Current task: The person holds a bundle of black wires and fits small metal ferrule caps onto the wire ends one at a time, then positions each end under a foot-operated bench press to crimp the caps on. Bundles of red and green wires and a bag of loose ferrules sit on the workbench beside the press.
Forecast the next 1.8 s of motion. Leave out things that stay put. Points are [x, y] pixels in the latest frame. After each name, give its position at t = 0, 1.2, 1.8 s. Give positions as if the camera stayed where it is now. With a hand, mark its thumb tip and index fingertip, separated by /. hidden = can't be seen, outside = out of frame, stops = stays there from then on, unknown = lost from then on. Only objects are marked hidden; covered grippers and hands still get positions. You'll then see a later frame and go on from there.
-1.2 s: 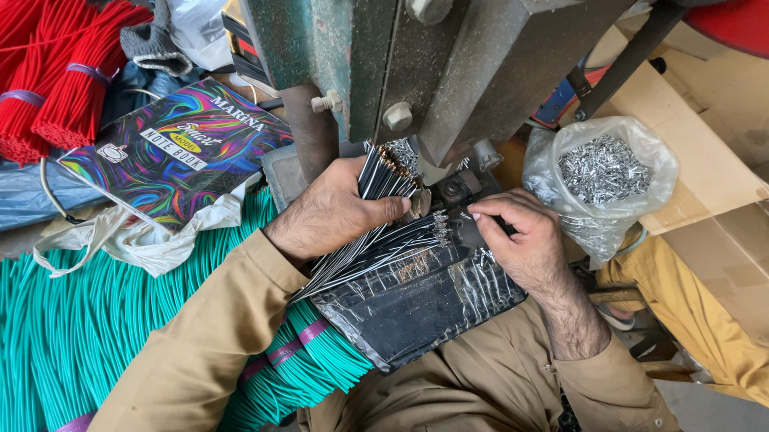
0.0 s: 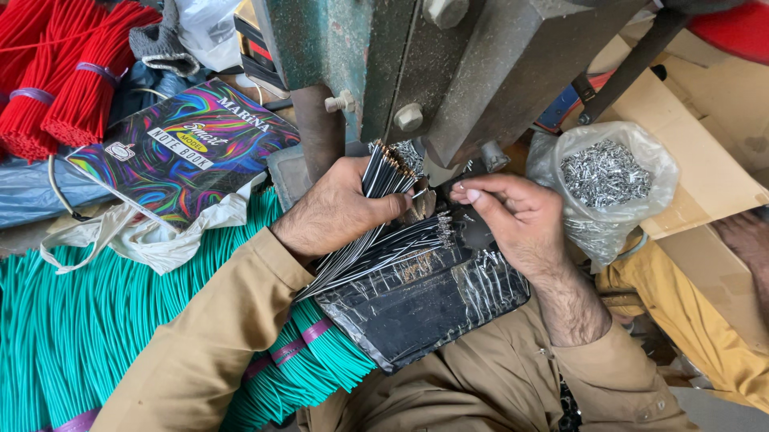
right hand: [474, 194]/[466, 184] [443, 193]/[439, 185] [478, 211]/[477, 205]

